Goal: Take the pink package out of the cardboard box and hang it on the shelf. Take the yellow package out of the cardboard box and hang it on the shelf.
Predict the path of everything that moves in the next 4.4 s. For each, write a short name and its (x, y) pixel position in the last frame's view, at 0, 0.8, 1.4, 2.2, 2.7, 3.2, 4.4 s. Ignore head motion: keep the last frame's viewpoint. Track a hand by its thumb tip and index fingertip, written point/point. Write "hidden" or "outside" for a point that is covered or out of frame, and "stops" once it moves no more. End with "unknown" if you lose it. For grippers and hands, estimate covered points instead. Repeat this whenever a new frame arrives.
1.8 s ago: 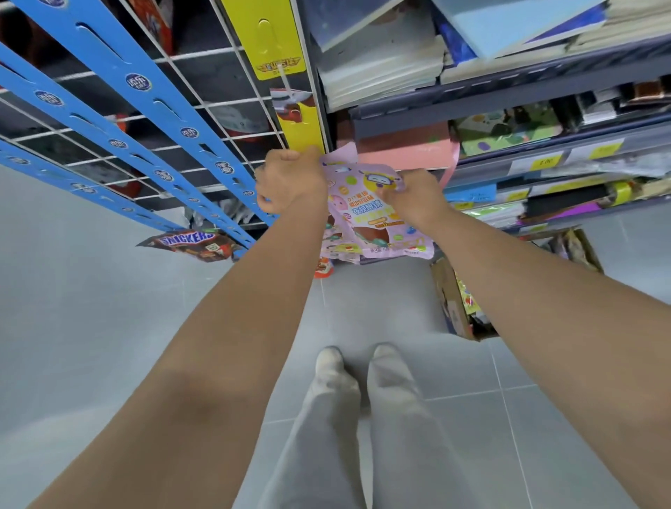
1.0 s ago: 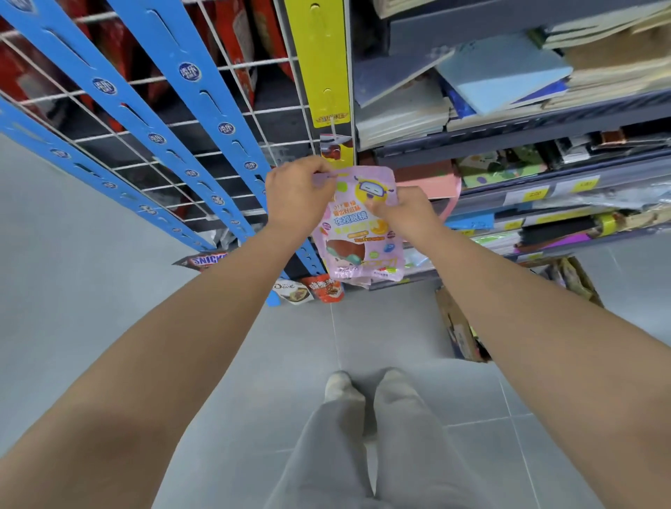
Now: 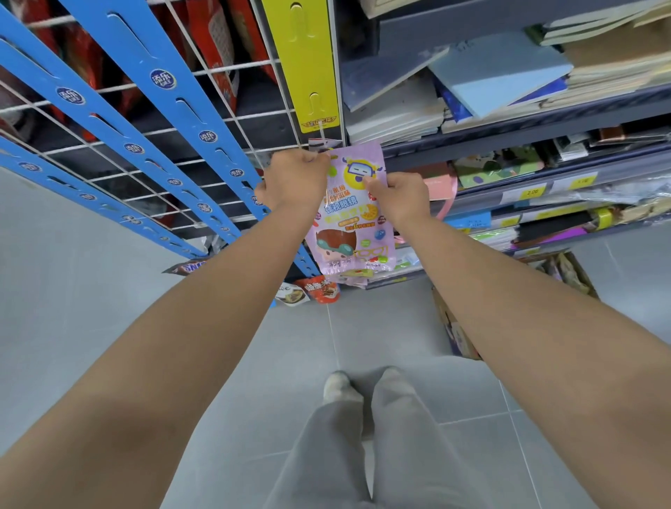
pink candy pouch: (349, 210) (355, 237) (364, 296) stops
yellow candy pouch: hidden hidden hidden (522, 270) (506, 274) (495, 288) (527, 263)
purple-pink candy pouch: hidden hidden hidden (575, 280) (569, 278) (553, 299) (603, 281)
left hand: (318, 151)/(324, 173) (334, 174)/(329, 189) (534, 265)/(536, 278) (508, 288)/(499, 279) (484, 279)/(486, 276) (497, 312)/(490, 303) (532, 274)/(512, 267)
right hand: (364, 174)/(372, 201) (380, 226)/(380, 215) (583, 305)/(579, 300) (563, 313)/(558, 313) (565, 290)/(549, 289) (538, 336)/(541, 331) (586, 287)/(581, 284)

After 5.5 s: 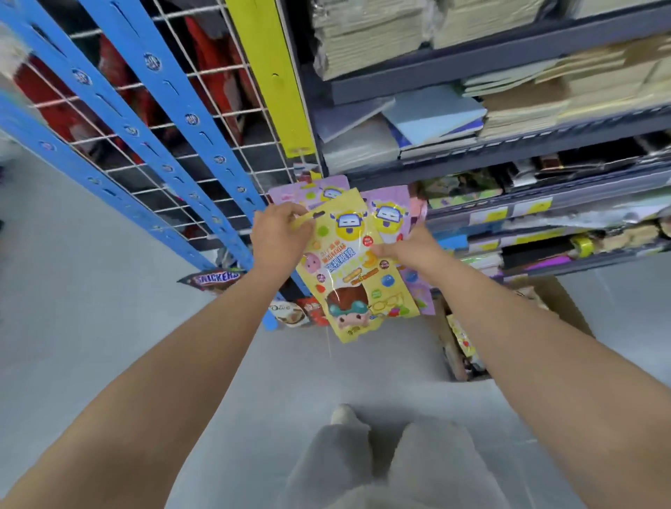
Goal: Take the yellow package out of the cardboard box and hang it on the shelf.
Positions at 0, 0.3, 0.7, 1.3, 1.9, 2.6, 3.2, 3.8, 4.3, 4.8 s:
yellow candy pouch: (351, 264) (338, 246) (329, 210) (324, 170) (316, 173) hidden hidden hidden hidden (328, 222)
purple-pink candy pouch: (396, 236) (385, 231) (395, 210) (401, 187) (382, 192) (336, 189) (318, 178) (307, 152) (305, 158) (303, 156)
left hand: (312, 219)/(305, 213) (306, 197)/(302, 201) (295, 162)/(299, 161) (286, 122)/(290, 129) (292, 134)/(278, 140) (295, 138)/(293, 119) (281, 97)/(284, 112) (273, 67)/(272, 76) (268, 66)/(270, 98) (266, 107)/(256, 92)
right hand: (370, 244)/(385, 233) (357, 236)/(363, 229) (385, 202)/(393, 201) (398, 178)/(405, 175) (379, 184)/(387, 179) (328, 179)/(336, 174) (318, 169)/(329, 152) (317, 133)/(330, 155) (313, 138)/(322, 159) (326, 148)/(324, 157)

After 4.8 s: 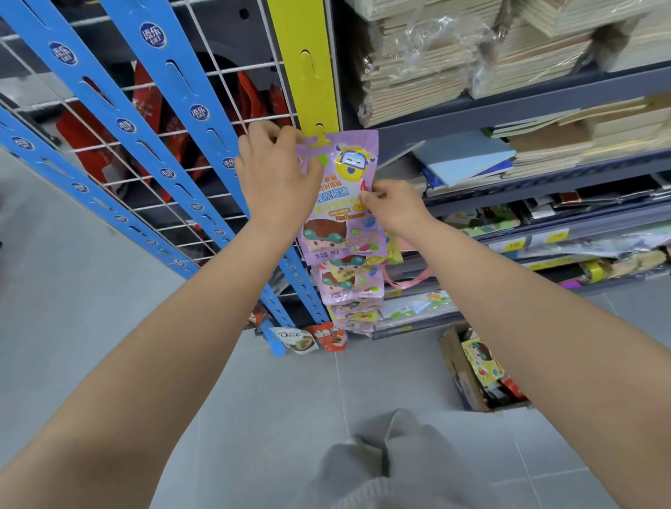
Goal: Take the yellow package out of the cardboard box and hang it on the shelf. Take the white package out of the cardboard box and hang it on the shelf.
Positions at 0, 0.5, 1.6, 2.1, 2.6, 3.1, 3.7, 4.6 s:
purple-pink candy pouch: (338, 197) (346, 252) stops
yellow candy pouch: (482, 361) (482, 361) (482, 361) (479, 357) (481, 363) (491, 346) (564, 317) (440, 315)
yellow candy pouch: hidden hidden (570, 332) (556, 336) (537, 350) (563, 354) outside (511, 264)
left hand: (308, 154)/(297, 138) (421, 245)/(423, 252) (507, 338)/(503, 335) (491, 344)/(476, 338) (504, 353)/(492, 355) (509, 335)/(498, 332) (579, 324)/(572, 313) (405, 256)/(407, 252)
right hand: (362, 190)/(357, 197) (452, 281)/(460, 275) (568, 352)/(561, 355) (554, 351)/(552, 350) (540, 348)/(555, 368) (558, 357)/(558, 357) (644, 309)/(645, 307) (484, 289)/(489, 277)

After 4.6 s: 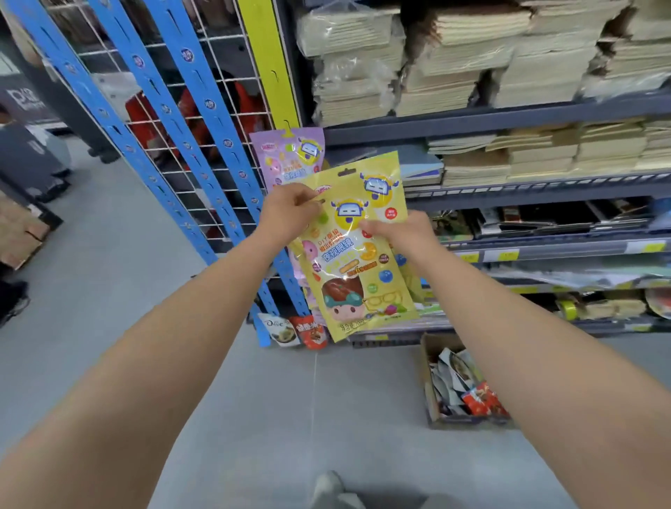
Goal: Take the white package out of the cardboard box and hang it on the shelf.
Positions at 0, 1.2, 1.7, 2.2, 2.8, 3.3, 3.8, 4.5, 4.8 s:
yellow candy pouch: (346, 257) (285, 116) (267, 115) (268, 135) (271, 161) stops
yellow candy pouch: (386, 215) (339, 147) (321, 152) (334, 151) (278, 112) (287, 79) (294, 83) (292, 83) (283, 81)
left hand: (317, 203)/(321, 202) (264, 67)/(270, 70) (273, 78)/(253, 74) (269, 84)/(261, 89) (247, 48)/(261, 48) outside (256, 2)/(256, 1) (258, 12)/(255, 10) (246, 4)/(250, 18)
right hand: (360, 225)/(367, 220) (333, 133)/(339, 133) (313, 140)/(319, 142) (324, 133)/(333, 142) (278, 95)/(274, 102) (309, 71)/(308, 94) (321, 69)/(320, 90) (318, 67)/(319, 90) (315, 61)/(318, 86)

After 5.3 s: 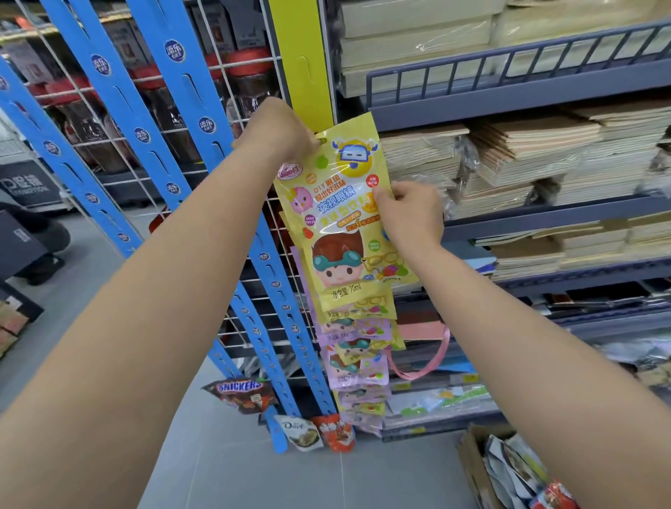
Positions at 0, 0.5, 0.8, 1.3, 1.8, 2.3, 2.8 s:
yellow candy pouch: (344, 205) (346, 205) (350, 215) (326, 215) (322, 211) hidden hidden
left hand: (320, 139)/(305, 143) (308, 136)/(301, 141) (314, 132)/(293, 148) (315, 179)/(307, 187) (488, 269)/(476, 269) (610, 388)/(600, 390) (561, 431)/(558, 427)
right hand: (379, 184)/(383, 214) (384, 175)/(385, 201) (371, 190)/(376, 218) (349, 217)/(375, 236) (481, 282)/(487, 299) outside (629, 485)/(623, 489)

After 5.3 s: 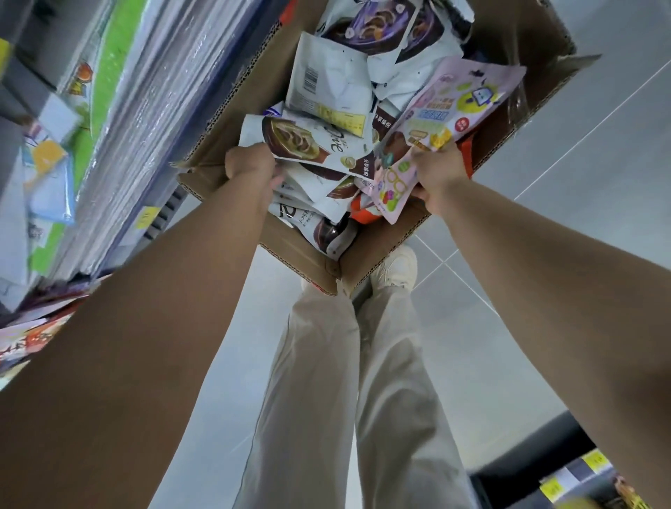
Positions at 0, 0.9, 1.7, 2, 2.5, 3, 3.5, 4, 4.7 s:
light pink candy pouch: (438, 126) hidden hidden hidden outside outside outside outside outside
white Dove chocolate pouch: (309, 145) outside hidden hidden outside outside outside outside outside
left hand: (265, 148)/(265, 148) (196, 251)/(189, 248) unknown

